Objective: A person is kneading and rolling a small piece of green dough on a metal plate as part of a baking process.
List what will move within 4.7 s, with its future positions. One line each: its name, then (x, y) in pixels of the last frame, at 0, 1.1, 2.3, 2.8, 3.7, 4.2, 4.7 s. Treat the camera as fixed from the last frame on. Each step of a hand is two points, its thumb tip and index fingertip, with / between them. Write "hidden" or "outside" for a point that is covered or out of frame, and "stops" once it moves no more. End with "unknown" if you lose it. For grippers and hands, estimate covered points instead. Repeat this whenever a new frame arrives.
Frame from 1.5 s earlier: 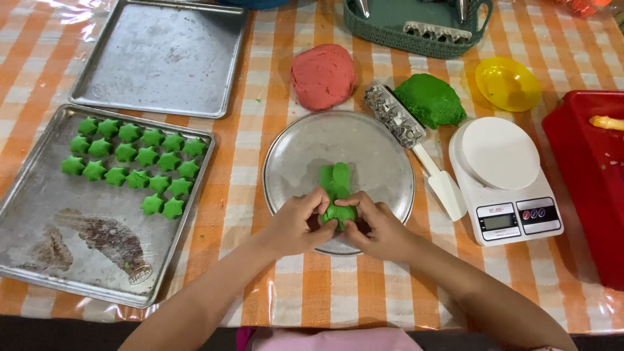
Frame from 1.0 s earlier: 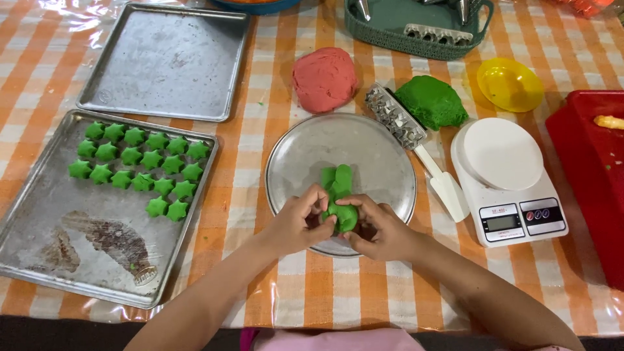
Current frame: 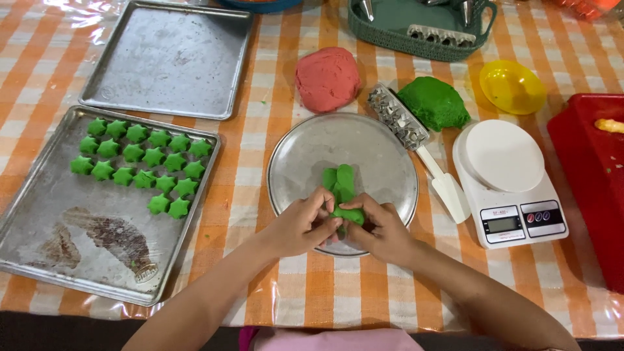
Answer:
small piece of green dough: (343, 198) (289, 184) (317, 206) (330, 225) (331, 236) (330, 238) (335, 249)
round metal plate: (342, 183) (340, 183) (329, 249) stops
left hand: (337, 223)/(332, 216) (289, 182)/(288, 163) (336, 233)/(336, 190) (349, 255)/(346, 213) (346, 266)/(346, 223) (340, 262)/(338, 222) (341, 278)/(341, 230)
right hand: (350, 225)/(343, 211) (326, 228)/(336, 184) (340, 222)/(342, 212) (339, 249)/(364, 230) (342, 254)/(367, 252) (332, 255)/(363, 255) (335, 266)/(362, 255)

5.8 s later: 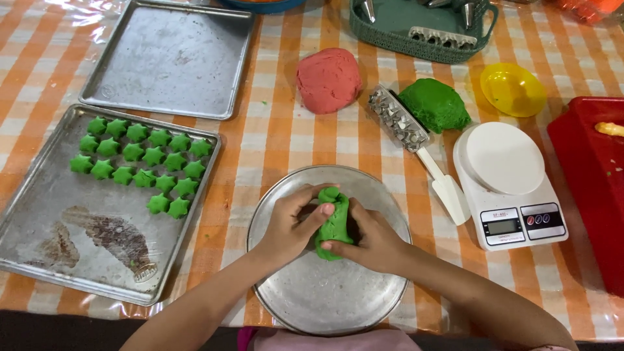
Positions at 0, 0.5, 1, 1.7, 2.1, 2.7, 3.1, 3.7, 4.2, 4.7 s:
small piece of green dough: (332, 223) (339, 216) (340, 222) (334, 221) (333, 227) (338, 232) (345, 237) (344, 236) (345, 215) (335, 226)
left hand: (330, 205)/(337, 187) (334, 211)/(333, 183) (337, 224)/(345, 191) (330, 217)/(333, 202) (328, 217)/(333, 217) (333, 224)/(336, 221) (339, 229)/(337, 229) (355, 247)/(356, 222) (347, 227)/(333, 198) (330, 198)/(335, 195)
right hand: (325, 245)/(338, 224) (352, 213)/(356, 186) (350, 220)/(355, 203) (353, 215)/(352, 203) (347, 225)/(342, 216) (347, 221)/(337, 194) (362, 216)/(340, 198) (348, 230)/(340, 202) (334, 232)/(343, 193) (339, 238)/(340, 220)

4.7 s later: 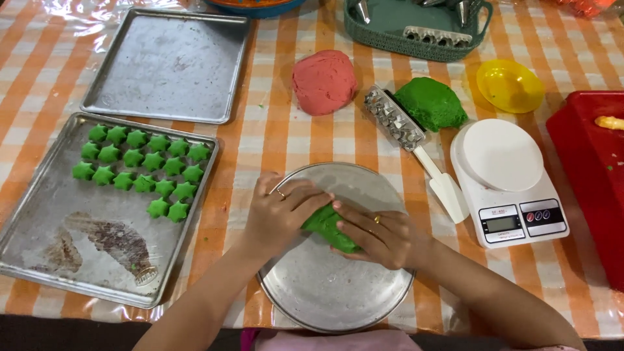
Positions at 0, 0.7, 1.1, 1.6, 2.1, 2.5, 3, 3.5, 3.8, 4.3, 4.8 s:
small piece of green dough: (330, 226) (336, 210) (340, 208) (340, 215) (338, 211) (333, 202) (339, 202) (333, 199) (338, 202) (343, 201) (338, 192)
left hand: (325, 199)/(330, 195) (345, 231)/(341, 206) (342, 231)/(341, 226) (337, 234)/(331, 249) (343, 242)/(343, 222) (337, 228)/(332, 204) (341, 223)/(343, 202) (337, 223)/(333, 198) (344, 225)/(336, 189) (345, 215)/(340, 188) (334, 200)/(332, 172)
right hand: (333, 238)/(334, 221) (344, 227)/(343, 211) (342, 231)/(341, 210) (345, 253)/(341, 244) (344, 245)/(339, 215) (338, 229)/(337, 211) (344, 220)/(345, 204) (337, 218)/(334, 210) (337, 218)/(334, 198) (341, 215)/(342, 189) (337, 204)/(343, 179)

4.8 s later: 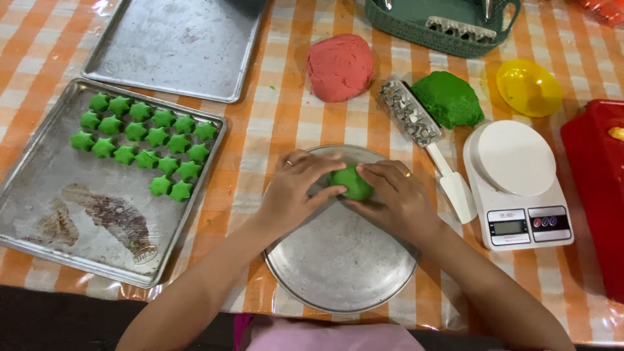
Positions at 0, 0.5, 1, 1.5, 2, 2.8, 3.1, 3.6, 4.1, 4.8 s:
small piece of green dough: (350, 182) (353, 170) (333, 222) (310, 208) (342, 202) (344, 217) (343, 219) (345, 226) (337, 210) (348, 213)
left hand: (345, 190)/(346, 161) (345, 201)/(345, 148) (329, 259)/(354, 176) (299, 170)/(311, 188) (359, 226)/(351, 171) (356, 234)/(353, 194) (346, 223)/(349, 192) (350, 218)/(357, 205) (341, 193)/(344, 194) (360, 225)/(349, 196)
right hand: (348, 195)/(357, 170) (355, 183)/(360, 149) (345, 211)/(325, 235) (325, 243)/(344, 207) (332, 223)/(355, 192) (351, 261)/(368, 219) (351, 254)/(378, 219) (370, 215)/(365, 220) (348, 257)/(363, 213) (344, 224)/(345, 180)

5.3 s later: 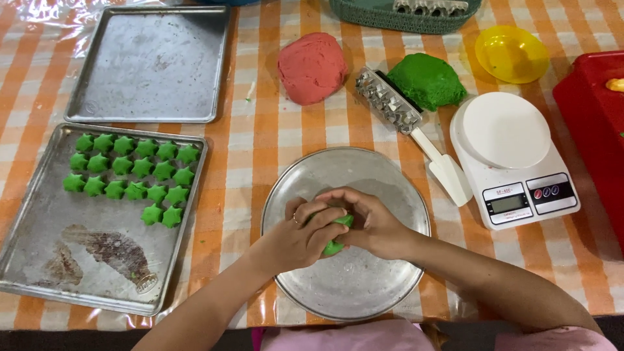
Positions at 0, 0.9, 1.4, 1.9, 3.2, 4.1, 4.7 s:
small piece of green dough: (334, 232) (325, 206) (324, 212) (321, 210) (323, 210) (318, 202) (319, 218)
left hand: (341, 237)/(342, 228) (339, 221)/(317, 196) (331, 220)/(327, 197) (325, 203)/(322, 200) (338, 227)/(335, 183) (334, 224)/(322, 171) (340, 237)/(329, 197)
right hand: (332, 236)/(318, 199) (328, 216)/(327, 188) (331, 211)/(323, 196) (336, 203)/(332, 197) (333, 213)/(331, 201) (338, 197)/(336, 188) (333, 215)/(329, 204)

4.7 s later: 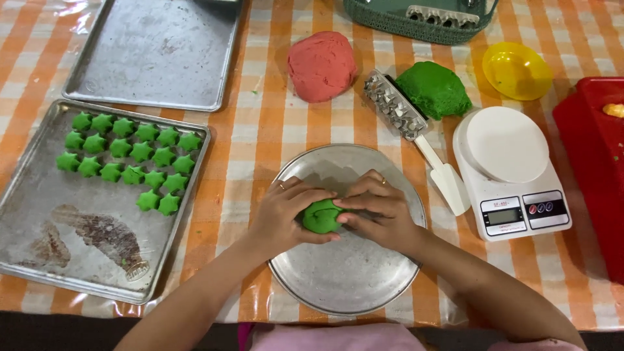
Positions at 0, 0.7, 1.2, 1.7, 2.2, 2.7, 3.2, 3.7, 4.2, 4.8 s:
left hand: (342, 236)/(334, 195) (340, 238)/(331, 195) (342, 236)/(331, 205) (342, 242)/(332, 196) (340, 233)/(333, 214) (336, 229)/(328, 207) (331, 241)/(331, 210) (320, 202)/(330, 214) (336, 220)/(329, 218) (341, 243)/(331, 196)
right hand: (338, 213)/(335, 203) (336, 235)/(323, 224) (331, 234)/(330, 224) (335, 221)/(329, 206) (358, 197)/(336, 191) (334, 230)/(329, 211) (346, 211)/(339, 208) (356, 190)/(346, 187) (358, 190)/(346, 186) (333, 236)/(330, 193)

